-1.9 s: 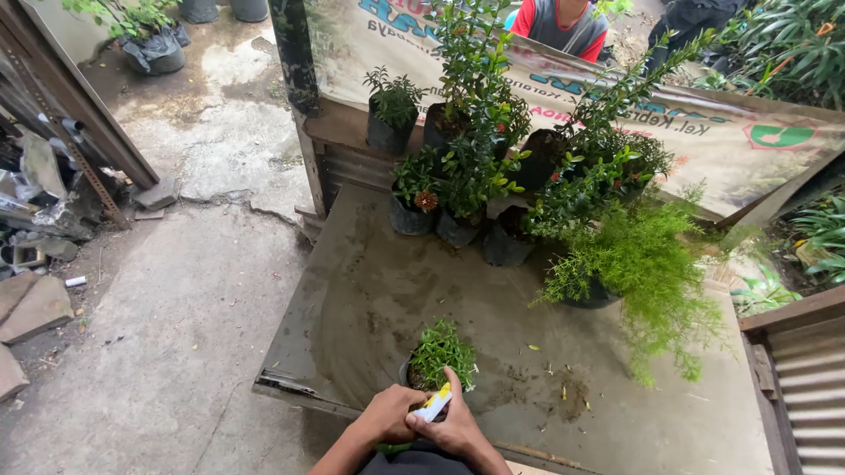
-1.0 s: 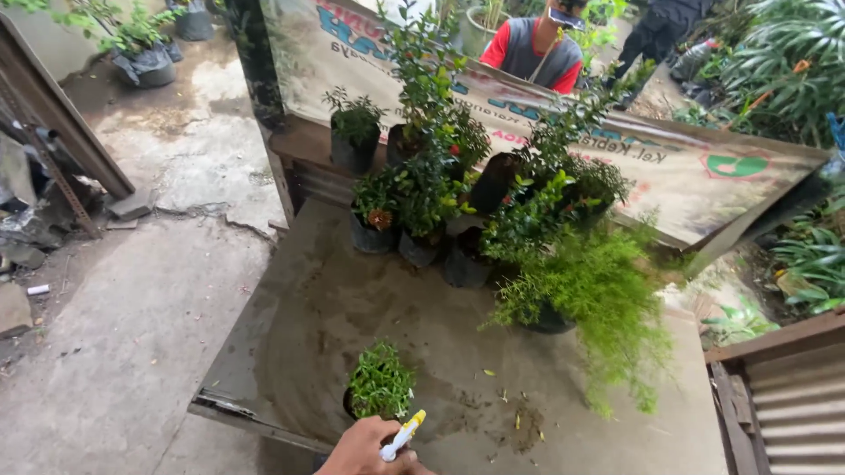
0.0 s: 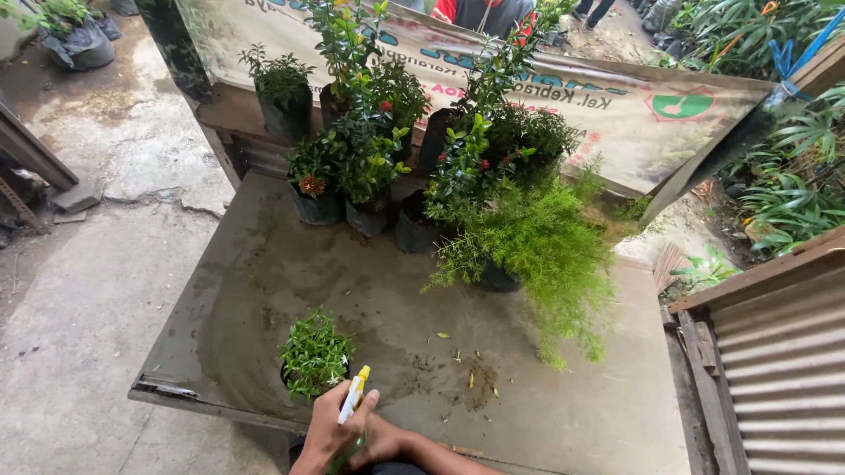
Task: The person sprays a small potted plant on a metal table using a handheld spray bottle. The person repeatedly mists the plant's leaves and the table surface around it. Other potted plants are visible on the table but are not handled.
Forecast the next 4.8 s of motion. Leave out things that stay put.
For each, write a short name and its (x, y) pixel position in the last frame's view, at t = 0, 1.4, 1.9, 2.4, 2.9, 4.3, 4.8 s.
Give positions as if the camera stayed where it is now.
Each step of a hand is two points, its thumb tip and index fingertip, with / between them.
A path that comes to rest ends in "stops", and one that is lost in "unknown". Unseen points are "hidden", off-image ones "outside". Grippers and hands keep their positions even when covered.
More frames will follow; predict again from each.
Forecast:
green spray bottle with white and yellow nozzle: (347, 424) (368, 429) (368, 427) (371, 426) (372, 420) (348, 419) (321, 421)
left hand: (374, 395)/(359, 403) (393, 399)/(376, 409) (396, 402)/(379, 409) (401, 403)/(385, 408) (404, 397)/(388, 403) (372, 409)/(359, 418) (357, 398)/(349, 396)
right hand: (345, 468)/(329, 430) (377, 463)/(361, 436) (377, 460)/(362, 438) (378, 465)/(360, 422) (376, 459)/(357, 430) unknown

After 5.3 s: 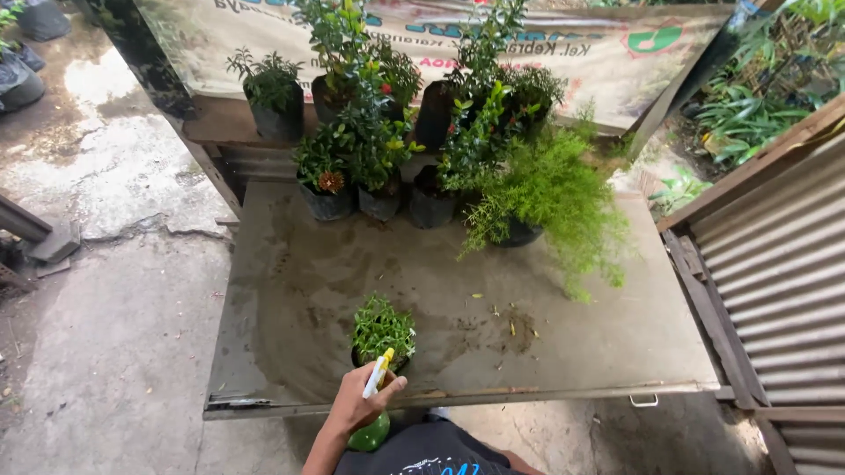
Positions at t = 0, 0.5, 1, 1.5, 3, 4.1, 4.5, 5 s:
green spray bottle with white and yellow nozzle: (372, 404) (357, 416) (356, 419) (344, 422) stops
left hand: (402, 380)/(390, 384) (386, 390)/(370, 398) (384, 394)/(368, 404) (372, 395)/(366, 399) (367, 400)/(352, 412) (364, 394)/(353, 408) (359, 393)/(352, 406) (366, 396)/(356, 404)
right hand: (465, 470)/(471, 473) (455, 460)/(468, 472) (463, 454)/(477, 469) (460, 455)/(474, 469) (459, 450)/(473, 466) stops

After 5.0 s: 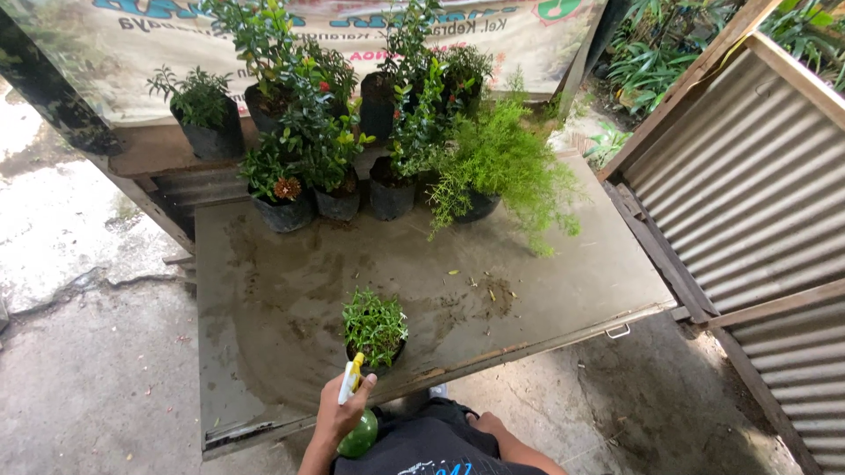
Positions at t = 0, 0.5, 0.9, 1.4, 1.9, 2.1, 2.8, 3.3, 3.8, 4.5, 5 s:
green spray bottle with white and yellow nozzle: (353, 409) (350, 411) (350, 413) (347, 416) (343, 417) (344, 416) (350, 415) (356, 411) (359, 404) (355, 381) (348, 365)
left hand: (373, 378)/(364, 389) (370, 381)/(363, 389) (370, 382)/(363, 391) (368, 383)/(360, 399) (357, 383)/(353, 405) (356, 382)/(353, 405) (365, 380)/(362, 383) (374, 380)/(369, 388) (382, 376)/(370, 378) (378, 362)/(361, 359) (374, 351)/(356, 343)
right hand: (465, 414)/(481, 425) (465, 416)/(480, 429) (465, 420)/(481, 429) (466, 417)/(481, 428) (466, 415)/(481, 425) (466, 417)/(481, 426) (465, 414)/(481, 425) (467, 414)/(482, 425) (468, 413)/(485, 422) (461, 385)/(476, 392) (464, 383)/(476, 387)

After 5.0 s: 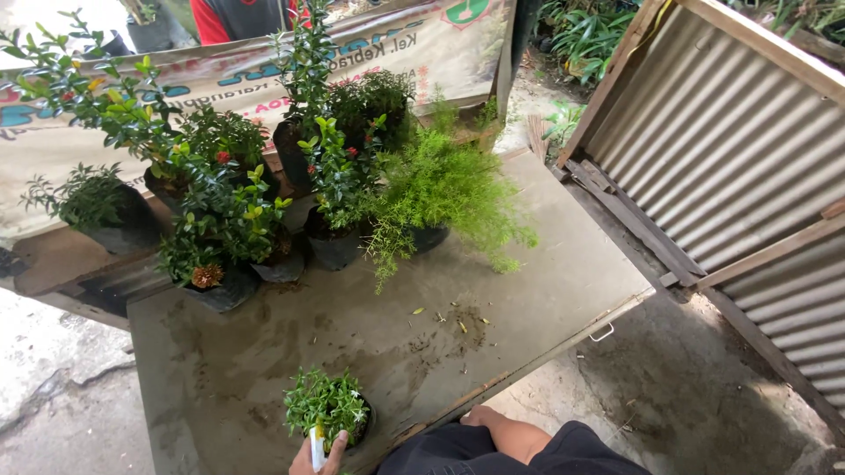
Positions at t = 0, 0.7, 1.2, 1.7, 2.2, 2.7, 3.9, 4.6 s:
green spray bottle with white and yellow nozzle: (318, 454) (318, 449) (332, 469) outside outside outside outside (351, 460)
left hand: (343, 432)/(325, 424) (344, 433)/(332, 425) (346, 437)/(341, 438) (343, 453)/(340, 450) (347, 460)/(345, 453) (335, 451)/(336, 466) (347, 442)/(344, 457) (357, 422)/(355, 432)
right hand: (458, 421)/(473, 421) (459, 433)/(475, 435) (462, 448)/(476, 456) (455, 451)/(466, 456) (447, 444)/(463, 455) (443, 444)/(454, 445) outside/(343, 465) (370, 469)/(357, 436)

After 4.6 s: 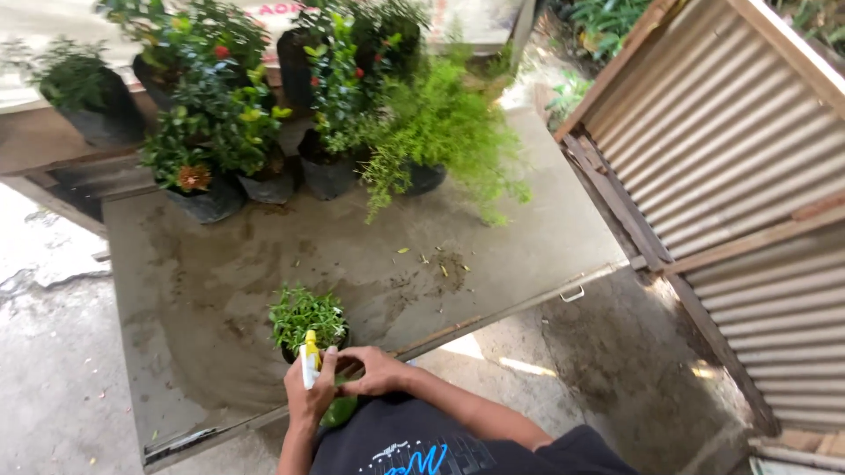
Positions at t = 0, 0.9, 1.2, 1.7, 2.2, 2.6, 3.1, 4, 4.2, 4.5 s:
green spray bottle with white and yellow nozzle: (322, 384) (334, 366) (320, 363) (320, 353) (312, 359) (308, 380) (312, 398) stops
left hand: (332, 350)/(329, 360) (352, 348)/(341, 341) (341, 351)/(325, 338) (337, 361)/(322, 341) (336, 364)/(309, 340) (330, 386)/(300, 356) (339, 400)/(306, 363) (338, 399)/(315, 386) stops
right hand: (340, 394)/(329, 364) (354, 388)/(335, 342) (341, 380)/(321, 341) (336, 376)/(324, 357) (326, 387)/(309, 337) (318, 413)/(306, 356) (314, 421)/(312, 356) (319, 424)/(309, 379) stops

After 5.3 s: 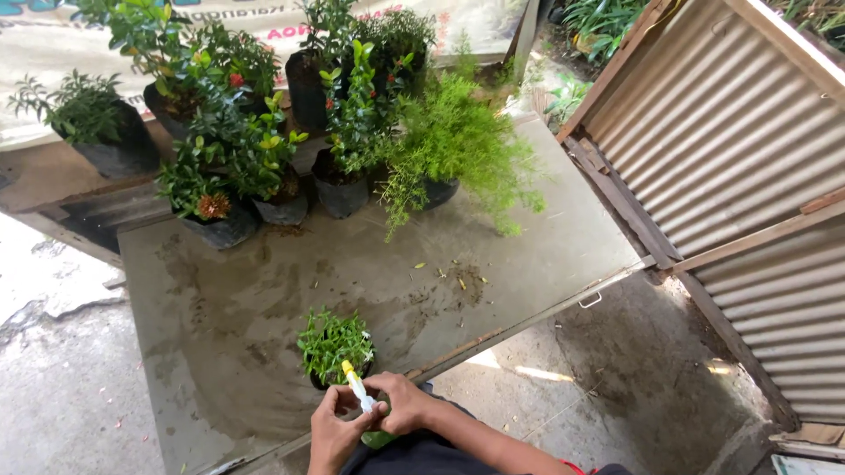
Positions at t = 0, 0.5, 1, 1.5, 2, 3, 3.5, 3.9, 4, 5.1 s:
green spray bottle with white and yellow nozzle: (366, 405) (378, 387) (383, 366) (381, 358) (398, 345) (423, 331) (418, 339) (404, 355) (402, 356) (371, 376)
left hand: (380, 406)/(360, 397) (391, 386)/(369, 372) (398, 368)/(369, 351) (390, 359)/(374, 344) (396, 342)/(374, 339) (361, 340)/(364, 344) (327, 355)/(357, 367) (337, 347)/(357, 373) (342, 349)/(361, 377) (361, 377)/(382, 390)
right hand: (371, 423)/(359, 394) (384, 402)/(370, 376) (388, 385)/(366, 346) (395, 368)/(373, 348) (404, 347)/(377, 329) (414, 337)/(395, 330) (392, 350)/(407, 341) (376, 358)/(390, 352) (374, 361)/(387, 356) (341, 374)/(355, 367)

